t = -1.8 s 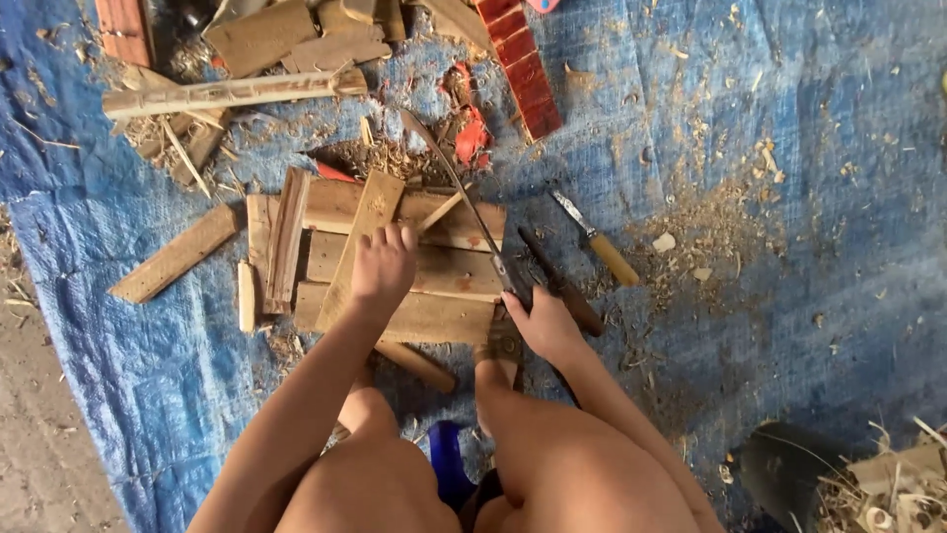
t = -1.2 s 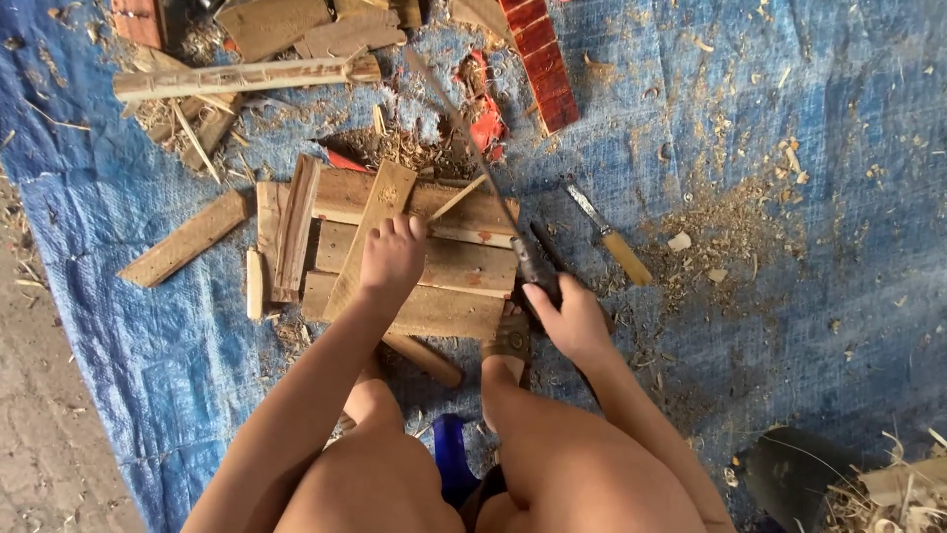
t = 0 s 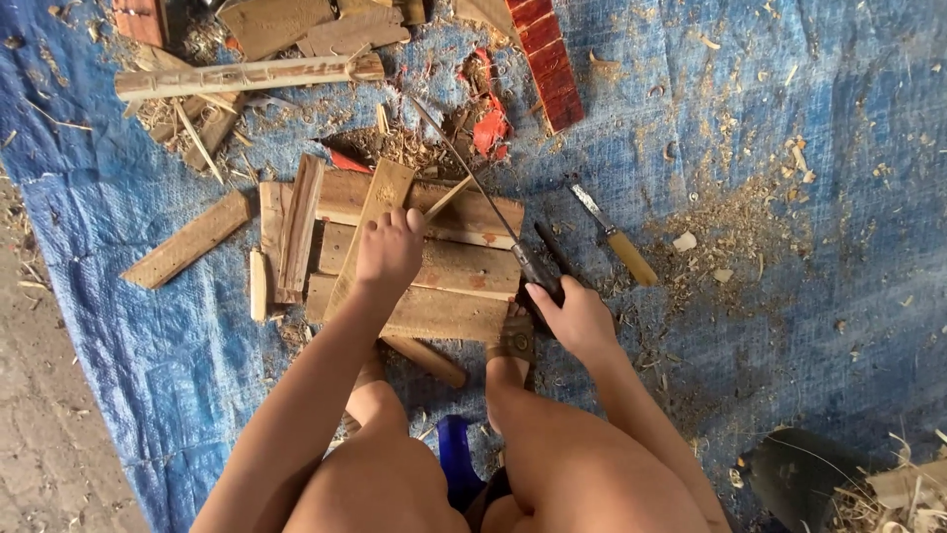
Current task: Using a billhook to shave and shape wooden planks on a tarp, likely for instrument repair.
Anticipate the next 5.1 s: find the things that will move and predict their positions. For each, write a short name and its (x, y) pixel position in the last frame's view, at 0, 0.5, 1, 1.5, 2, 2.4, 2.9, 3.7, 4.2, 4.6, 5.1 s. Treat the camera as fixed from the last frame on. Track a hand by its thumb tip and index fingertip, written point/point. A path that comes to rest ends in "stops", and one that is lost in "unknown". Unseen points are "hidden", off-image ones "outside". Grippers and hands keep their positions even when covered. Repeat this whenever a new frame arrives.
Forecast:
long-handled billhook: (521, 252) (574, 228) (518, 255) (516, 251) (515, 251) (510, 252) (508, 252) (504, 255) (507, 252) (527, 236) (504, 255)
flat yellowish wooden plank: (367, 237) (367, 237) (367, 237) (372, 226) (367, 236) (359, 237) (344, 232) (349, 224) stops
right hand: (536, 287)/(556, 309) (570, 269)/(562, 295) (530, 281)/(538, 303) (531, 291)/(535, 308) (530, 289)/(540, 314) (523, 288)/(536, 309) (527, 279)/(519, 318) (511, 293)/(534, 306) (518, 296)/(541, 301) (533, 285)/(548, 286) (519, 286)/(516, 318)

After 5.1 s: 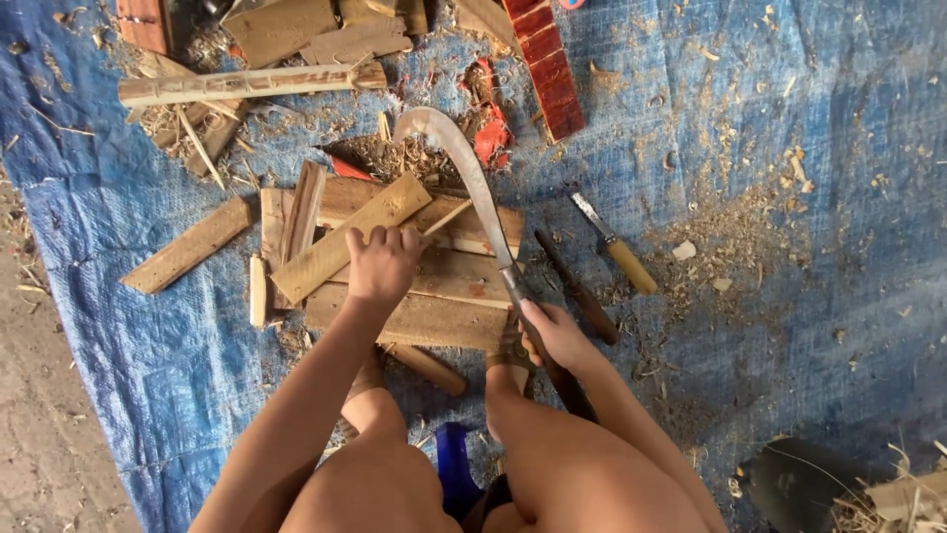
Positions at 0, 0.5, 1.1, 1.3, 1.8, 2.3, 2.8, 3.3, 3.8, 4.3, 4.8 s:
left hand: (403, 244)/(405, 250) (418, 250)/(411, 249) (415, 239)/(410, 243) (417, 243)/(409, 246) (418, 242)/(410, 241) (426, 243)/(412, 244) (418, 241)/(411, 245) (426, 242)/(412, 244) stops
right hand: (523, 300)/(519, 332) (533, 303)/(544, 320) (539, 290)/(526, 333) (543, 284)/(524, 328) (534, 304)/(547, 315) (524, 300)/(528, 337) (527, 297)/(528, 322) (519, 312)/(539, 324) (522, 299)/(533, 321) (525, 306)/(546, 328) (530, 304)/(542, 331)

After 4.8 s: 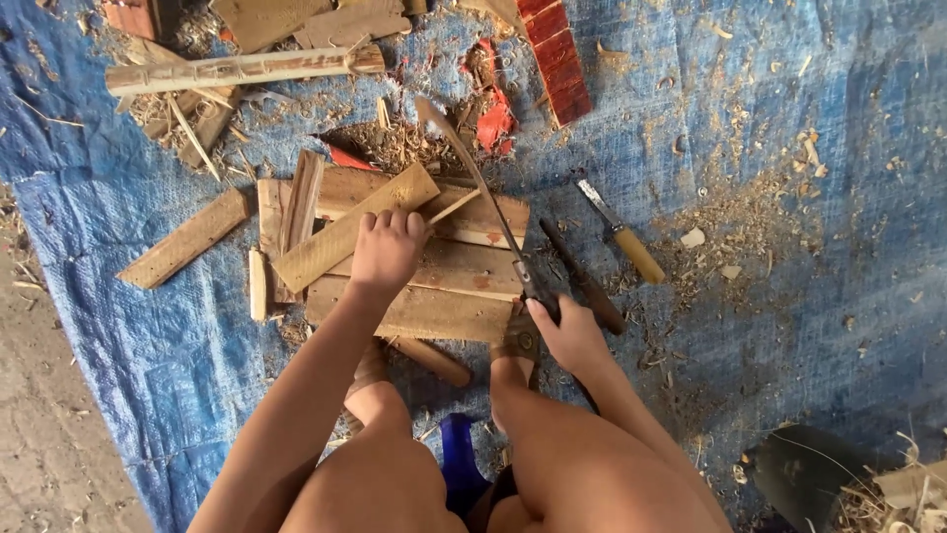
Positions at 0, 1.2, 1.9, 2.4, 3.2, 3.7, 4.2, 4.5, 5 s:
long-handled billhook: (519, 261) (518, 259) (558, 237) (508, 253) (504, 251) (523, 241) (512, 264) (514, 255) (512, 248)
right hand: (532, 295)/(545, 322) (542, 281)/(532, 326) (557, 287)/(557, 298) (513, 282)/(526, 311) (517, 275)/(529, 299) (529, 281)/(545, 296) (527, 299)/(533, 332) (525, 292)/(536, 312) (523, 281)/(535, 305)

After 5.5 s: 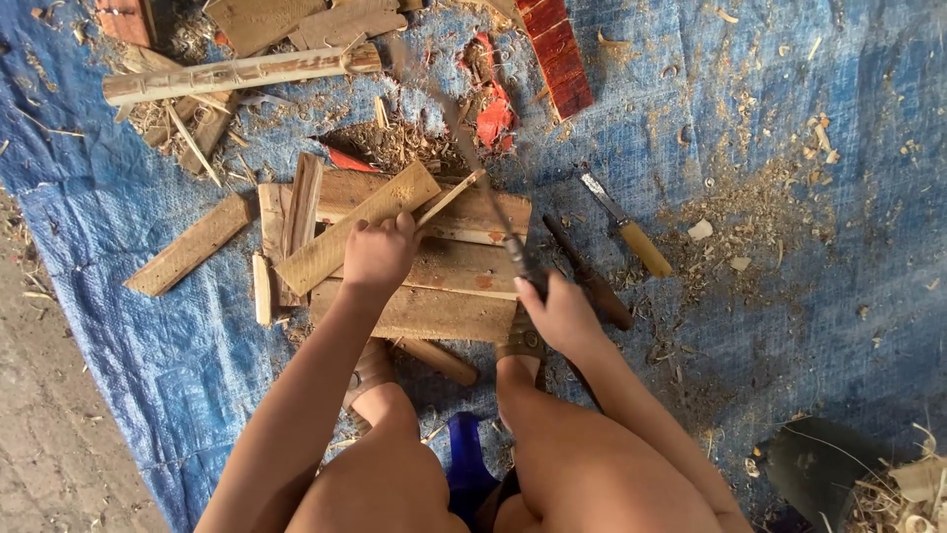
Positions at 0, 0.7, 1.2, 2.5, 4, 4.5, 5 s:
long-handled billhook: (513, 244) (508, 254) (520, 249) (542, 220) (540, 253) (536, 254) (532, 251)
thin wood strip with brownish tip: (442, 203) (429, 207) (437, 218) (487, 273) (425, 233) (440, 238) (450, 244)
pale flat wood strip: hidden hidden (445, 243) (491, 300) (445, 236) (455, 233) (469, 241)
left hand: (417, 234)/(401, 235) (417, 238)/(397, 235) (444, 255)/(423, 253) (480, 281)/(471, 310) (459, 262)/(448, 269) (471, 268)/(462, 278) (483, 282)/(473, 285)
right hand: (515, 284)/(536, 291) (519, 290)/(530, 307) (522, 289)/(529, 325) (505, 276)/(525, 268) (552, 289)/(582, 274) (549, 283)/(571, 259) (487, 315)/(498, 329)

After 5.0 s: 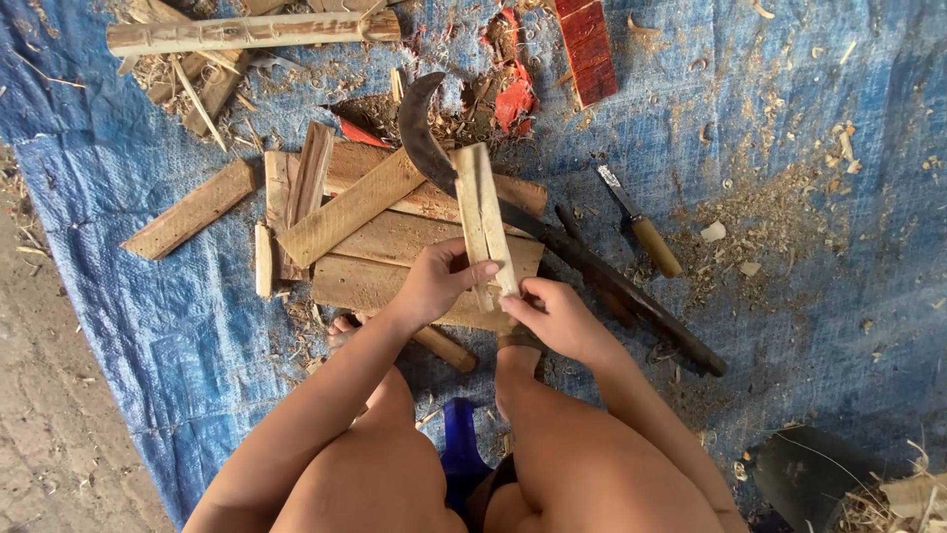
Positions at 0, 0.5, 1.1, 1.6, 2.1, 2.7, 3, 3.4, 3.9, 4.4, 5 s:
long-handled billhook: (553, 240) (553, 240) (553, 240) (553, 240) (553, 240) (557, 242) (604, 245) (564, 246) (529, 267) (545, 252) (526, 265)
thin wood strip with brownish tip: (472, 227) (476, 222) (500, 238) (502, 255) (407, 183) (389, 181) (442, 202) (455, 204) (456, 211) (468, 203) (458, 203)
pale flat wood strip: (496, 225) (498, 228) (512, 252) (534, 266) (641, 216) (584, 169) stops
left hand: (504, 268)/(492, 271) (483, 267)/(478, 276) (461, 249)/(450, 288) (462, 266)/(453, 307) (401, 217)/(408, 230) (383, 218)/(378, 208) (420, 237)/(407, 233) (426, 241)/(421, 234) (436, 231)/(424, 233) (428, 227)/(426, 230) (425, 223)/(424, 229)
right hand: (503, 303)/(512, 317) (533, 293)/(542, 322) (580, 266)/(595, 297) (594, 255)/(594, 288) (641, 225)/(633, 252) (559, 263)/(578, 242) (592, 264)/(595, 284) (560, 270)/(555, 294) (531, 291)/(542, 299) (554, 278)/(555, 282) (536, 280)/(527, 306)

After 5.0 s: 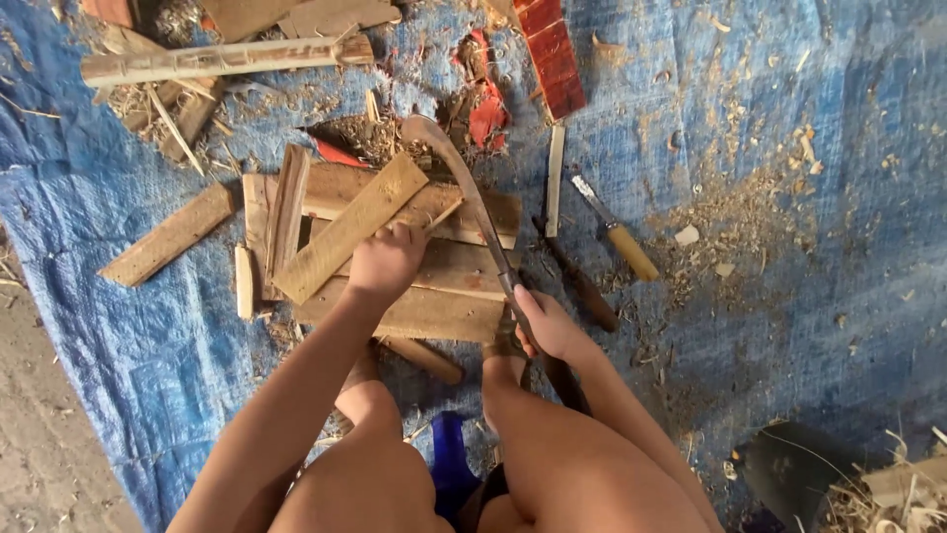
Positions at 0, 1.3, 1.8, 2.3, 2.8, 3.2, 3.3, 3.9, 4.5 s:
long-handled billhook: (506, 274) (529, 268) (552, 256) (528, 267) (528, 260) (513, 266) (515, 262) (514, 264) (522, 258)
left hand: (407, 237)/(406, 243) (410, 236)/(408, 243) (426, 245)/(401, 220) (413, 226)/(419, 212) (413, 240)/(407, 226) (412, 238)/(408, 226) (412, 238)/(409, 226) (419, 233)/(410, 222) (421, 233)/(412, 223)
right hand: (518, 288)/(511, 314) (522, 289)/(556, 277) (550, 275)/(539, 297) (531, 292)/(535, 326) (531, 284)/(529, 305) (518, 285)/(518, 304) (519, 283)/(521, 307) (520, 278)/(517, 311) (522, 279)/(531, 283)

